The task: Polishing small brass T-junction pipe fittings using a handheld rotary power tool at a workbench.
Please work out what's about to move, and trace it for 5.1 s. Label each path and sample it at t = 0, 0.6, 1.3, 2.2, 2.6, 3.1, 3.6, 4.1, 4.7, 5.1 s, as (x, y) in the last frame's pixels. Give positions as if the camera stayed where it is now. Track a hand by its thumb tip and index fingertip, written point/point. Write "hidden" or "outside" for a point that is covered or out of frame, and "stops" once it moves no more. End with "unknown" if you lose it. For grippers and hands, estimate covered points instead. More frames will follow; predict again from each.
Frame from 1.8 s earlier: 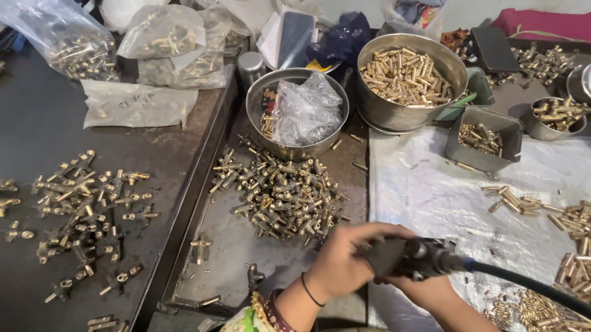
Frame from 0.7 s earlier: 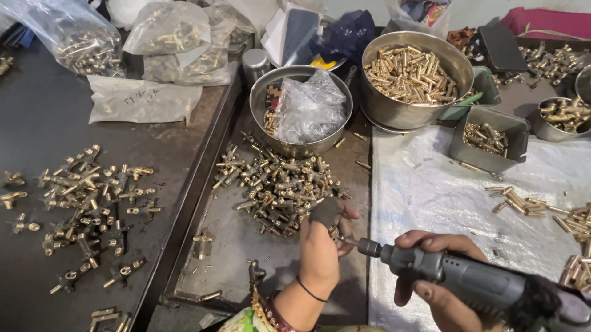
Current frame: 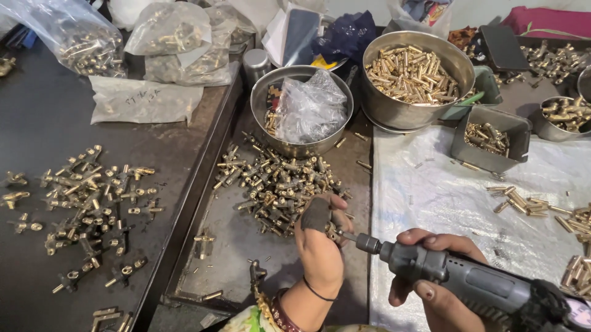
grey handheld rotary tool: (466, 279) (461, 284) (458, 290) (417, 313) (417, 313) (417, 313) (417, 313) (432, 318) (449, 270) (397, 224)
brass T-junction fitting: (332, 230) (333, 232) (321, 224) (345, 238) (352, 240) (359, 245) (355, 246) (361, 244) (402, 264) (391, 263)
left hand: (315, 203)/(339, 207) (317, 203)/(338, 210) (313, 197)/(334, 203) (340, 213)/(355, 211) (347, 218)/(361, 216) (352, 219)/(366, 218) (350, 217)/(369, 220) (351, 212)/(368, 220) (418, 290)/(439, 233) (411, 252)/(385, 217)
right hand: (423, 288)/(430, 244) (414, 292)/(427, 250) (405, 295)/(411, 260) (400, 266)/(392, 245) (364, 262)/(368, 244) (369, 255)/(368, 241) (396, 254)/(399, 243) (407, 325)/(395, 285) (434, 292)/(412, 249) (395, 268)/(392, 247)

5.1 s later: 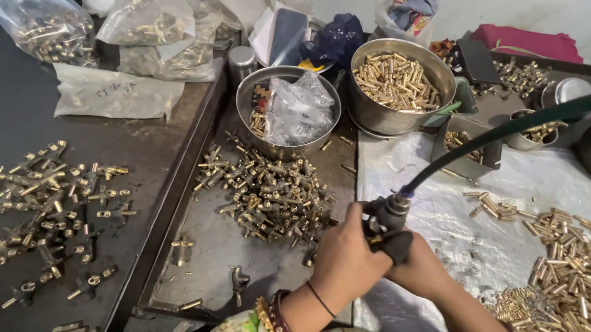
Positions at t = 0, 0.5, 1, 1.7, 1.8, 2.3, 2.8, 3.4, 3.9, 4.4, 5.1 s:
grey handheld rotary tool: (386, 224) (402, 259) (456, 276) (443, 321) (444, 322) (435, 325) (425, 331) outside outside (381, 325) (378, 325)
brass T-junction fitting: (379, 264) (365, 263) (346, 249) (336, 249) (335, 249) (336, 250) (337, 252) (340, 255) (343, 259) (345, 269) (346, 273)
left hand: (397, 251)/(372, 217) (400, 290)/(408, 239) (349, 233)/(357, 237) (329, 217)/(354, 244) (329, 221)/(350, 239) (333, 223)/(348, 228) (332, 229)/(345, 224) (334, 235)/(345, 225) (339, 239)/(352, 230) (347, 245)/(359, 239) (350, 249)/(360, 242)
right hand: (378, 267)/(375, 247) (392, 283)/(381, 260) (400, 282)/(406, 248) (403, 322)/(412, 287) (410, 326)/(412, 292) (394, 325)/(405, 298) outside/(402, 308) outside/(383, 316) outside/(386, 323) outside outside

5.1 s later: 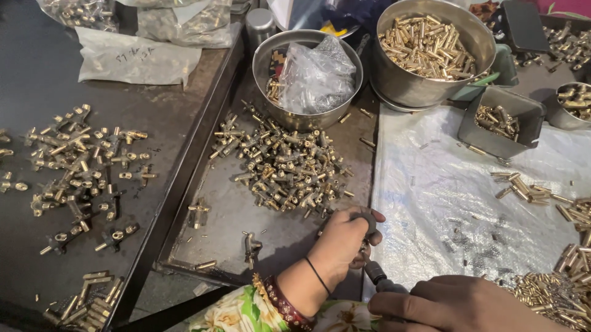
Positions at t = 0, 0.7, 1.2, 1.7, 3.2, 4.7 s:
grey handheld rotary tool: (393, 297) (394, 298) (395, 297) (396, 296) (443, 273) (490, 279)
brass T-junction fitting: (363, 247) (365, 253) (365, 252) (364, 249) (140, 114) (140, 114)
left hand: (369, 225)/(380, 219) (373, 226)/(384, 225) (369, 226)/(382, 225) (365, 228)/(379, 228) (245, 190)/(254, 172) (347, 207)/(367, 213)
right hand: outside/(378, 306) outside/(380, 308) outside/(378, 306) outside/(382, 310) (400, 278)/(405, 247) (449, 285)/(456, 248)

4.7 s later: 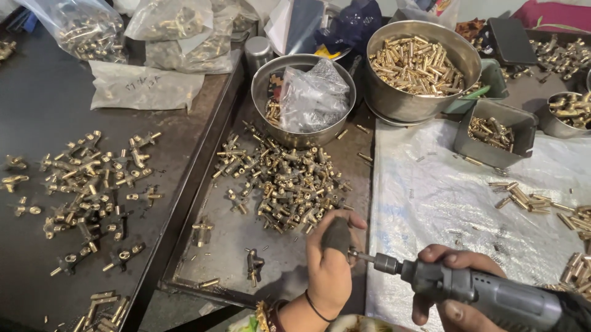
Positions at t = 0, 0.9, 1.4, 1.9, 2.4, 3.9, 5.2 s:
grey handheld rotary tool: (485, 293) (465, 306) (474, 310) (488, 299) (490, 296) (473, 296) (471, 321)
brass T-junction fitting: (236, 201) (240, 224) (348, 262) (346, 257) (347, 259) hidden hidden
brass T-junction fitting: hidden hidden hidden hidden hidden (299, 240) (352, 267)
left hand: (340, 224)/(360, 229) (247, 233)/(249, 211) (355, 232)/(370, 253) (343, 222)/(375, 250) (344, 225)/(374, 247) (302, 226)/(308, 220) (355, 237)/(371, 255)
right hand: (444, 300)/(449, 262) (424, 310)/(447, 275) (428, 316)/(443, 277) (457, 314)/(458, 268) (464, 309)/(459, 264) (433, 309)/(444, 267) (438, 327)/(437, 288)

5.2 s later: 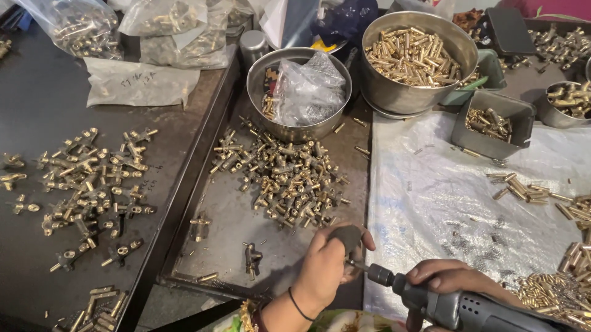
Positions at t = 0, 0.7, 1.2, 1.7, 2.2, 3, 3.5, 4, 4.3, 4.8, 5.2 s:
grey handheld rotary tool: (466, 311) (467, 298) (470, 298) (464, 303) (481, 279) (470, 289) (461, 290) (468, 300) (456, 313) (399, 311) (399, 306)
brass T-junction fitting: hidden (328, 225) (355, 251) (347, 244) (346, 247) (234, 187) (166, 149) stops
brass T-junction fitting: hidden hidden hidden hidden hidden hidden (300, 232) (349, 246) (350, 248) (347, 261) (334, 261)
left hand: (352, 230)/(368, 247) (328, 250)/(330, 232) (349, 234)/(355, 231) (346, 214)/(361, 244) (334, 216)/(355, 224) (245, 190)/(235, 171) (297, 212)/(309, 212) (352, 220)/(365, 246) (349, 221)/(367, 242) (355, 240)/(366, 255) (326, 245)/(328, 251)
right hand: (434, 317)/(433, 279) (423, 303)/(437, 266) (427, 301)/(442, 266) (423, 312)/(436, 271) (443, 290)/(443, 251) (427, 295)/(443, 258) (418, 298)/(433, 259) (426, 307)/(438, 268) (437, 312)/(430, 289) outside/(389, 322) outside/(404, 320)

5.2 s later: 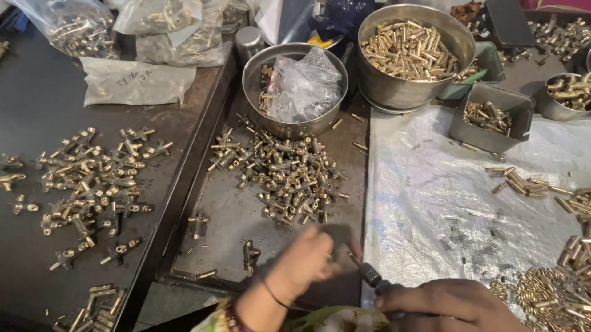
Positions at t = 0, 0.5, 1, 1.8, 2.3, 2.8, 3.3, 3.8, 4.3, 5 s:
grey handheld rotary tool: (397, 304) (411, 312) (425, 313) (455, 300) (436, 320) (426, 317) (453, 310) (459, 315) stops
brass T-junction fitting: hidden hidden (257, 197) (340, 251) (343, 249) (348, 259) (242, 199) stops
brass T-junction fitting: hidden hidden (282, 237) (282, 237) (282, 237) (282, 237) (315, 245) (341, 252) (337, 257) (344, 249)
left hand: (325, 242)/(327, 249) (274, 239)/(276, 207) (247, 230)/(263, 200) (349, 226)/(361, 249) (343, 220)/(361, 244) (346, 235)/(365, 249) (286, 248)/(282, 220) (340, 230)/(345, 221) (342, 226)/(342, 234) (344, 217)/(364, 247)
right hand: outside/(403, 318) (419, 321)/(412, 308) (442, 307)/(417, 307) (413, 307)/(426, 267) (438, 318)/(424, 308) (428, 325)/(421, 313) (450, 310)/(437, 286) (449, 309)/(435, 290) (429, 317)/(435, 288) (467, 312)/(437, 296)

